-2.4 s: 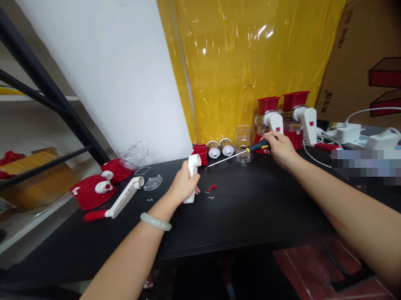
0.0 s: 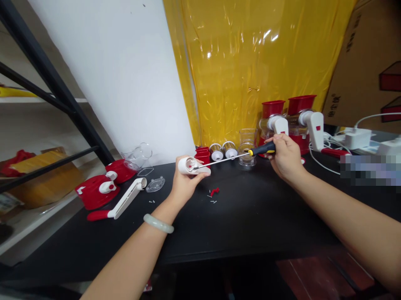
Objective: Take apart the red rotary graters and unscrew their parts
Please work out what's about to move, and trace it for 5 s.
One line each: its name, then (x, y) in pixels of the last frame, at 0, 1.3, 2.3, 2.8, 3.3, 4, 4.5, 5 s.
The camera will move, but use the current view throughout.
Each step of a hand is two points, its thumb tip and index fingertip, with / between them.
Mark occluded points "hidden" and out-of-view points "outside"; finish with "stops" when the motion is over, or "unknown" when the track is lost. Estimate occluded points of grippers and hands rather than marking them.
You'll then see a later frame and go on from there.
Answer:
black and yellow screwdriver: (249, 152) (242, 156) (240, 156) (240, 160) (238, 160) (240, 160) (240, 161) (237, 157)
white crank handle with red grip: (190, 167) (184, 169) (186, 189) (187, 193) stops
left hand: (209, 173)/(192, 161) (191, 172)/(185, 162) (191, 181)/(192, 175) (193, 185)/(194, 182) (191, 187)/(191, 183) (194, 189)/(194, 184) (194, 187)/(195, 182) (192, 185)/(191, 182)
right hand: (273, 134)/(270, 143) (268, 136)/(259, 149) (260, 144)/(261, 142) (261, 139)/(256, 153) (256, 146)/(255, 153) (260, 140)/(255, 151) (255, 145)/(258, 157) (255, 146)/(257, 147)

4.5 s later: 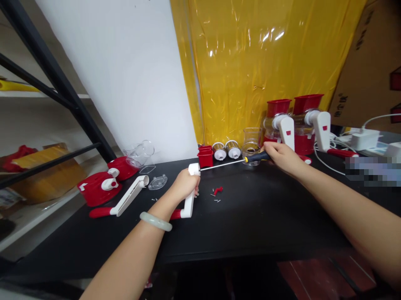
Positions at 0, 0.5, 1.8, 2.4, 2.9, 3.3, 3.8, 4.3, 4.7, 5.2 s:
right hand: (261, 143)/(264, 156) (261, 145)/(263, 145) (262, 144)/(263, 154) (267, 137)/(264, 155) (266, 149)/(269, 135) (261, 142)/(266, 157) (265, 145)/(258, 146) (263, 147)/(260, 140) (259, 143)/(263, 159) (266, 141)/(260, 149)

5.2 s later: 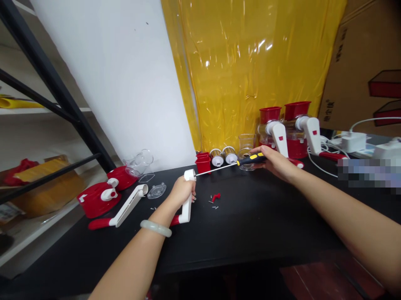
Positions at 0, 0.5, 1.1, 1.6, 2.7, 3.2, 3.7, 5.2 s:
right hand: (258, 148)/(255, 155) (257, 154)/(255, 148) (253, 156)/(253, 152) (259, 149)/(253, 152) (254, 155)/(254, 150) (247, 155)/(251, 152) unknown

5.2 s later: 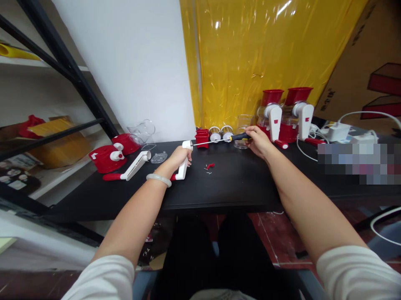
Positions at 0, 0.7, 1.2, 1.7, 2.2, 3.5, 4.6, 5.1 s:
black and yellow screwdriver: (230, 138) (232, 137) (232, 139) (232, 139) (232, 138) (232, 136) (238, 139) (233, 146)
right hand: (244, 132)/(248, 133) (251, 124)/(250, 129) (250, 123)/(249, 132) (249, 123)/(249, 131) (247, 126)/(250, 132) (247, 129)/(249, 128) (251, 127)/(255, 129) (242, 135)/(248, 137)

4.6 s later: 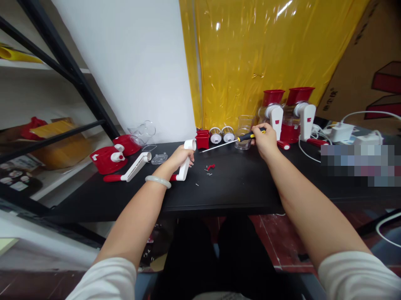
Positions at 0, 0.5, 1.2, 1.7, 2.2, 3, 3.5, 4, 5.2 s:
black and yellow screwdriver: (238, 140) (233, 147) (223, 156) (237, 155) stops
white crank handle with red grip: (185, 162) (187, 164) (188, 159) (191, 151) (197, 149) (188, 145) (183, 147) (182, 150) (193, 150)
white crank cover plate: hidden hidden hidden hidden hidden (195, 150) (213, 139) (222, 143) (234, 149)
left hand: (192, 159)/(193, 154) (197, 162)/(197, 157) (202, 148)/(196, 149) (192, 143)/(196, 147) (201, 147)/(199, 145) (186, 142)/(189, 145) (194, 145)/(188, 144) (187, 148)/(183, 138) (200, 157)/(196, 152)
right hand: (252, 128)/(256, 129) (243, 135)/(249, 138) (233, 159)/(233, 154) (195, 146)/(198, 156) (198, 144)/(202, 152) (203, 140)/(205, 151) (219, 129)/(218, 139) (221, 138)/(223, 142) (201, 154)/(195, 150)

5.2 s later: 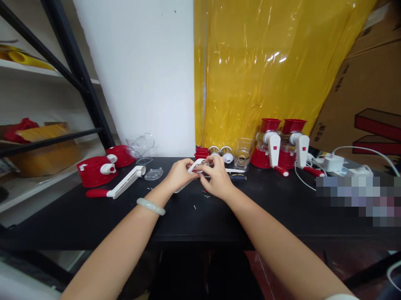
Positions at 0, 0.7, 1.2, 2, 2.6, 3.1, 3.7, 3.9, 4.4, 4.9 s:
white crank handle with red grip: (193, 168) (197, 172) (197, 173) (197, 169) (199, 171) (202, 175) (203, 179) (203, 179) (203, 181) (187, 149)
small red plastic latch: hidden hidden hidden (199, 168) (203, 170) (204, 172) hidden hidden hidden (205, 189)
left hand: (200, 176)/(196, 171) (203, 183)/(202, 171) (202, 181)/(201, 176) (197, 177)/(195, 172) (199, 179)/(198, 174) (203, 183)/(204, 177) (203, 189)/(205, 174) (203, 189)/(204, 176) (207, 191)/(204, 186) (188, 158)/(182, 156)
right hand: (202, 173)/(196, 168) (201, 174)/(200, 174) (203, 175)/(201, 173) (208, 182)/(206, 182) (209, 171)/(208, 164) (205, 175)/(206, 168) (206, 183)/(207, 174) (209, 183)/(206, 175) (210, 184)/(206, 179) (218, 155)/(218, 154)

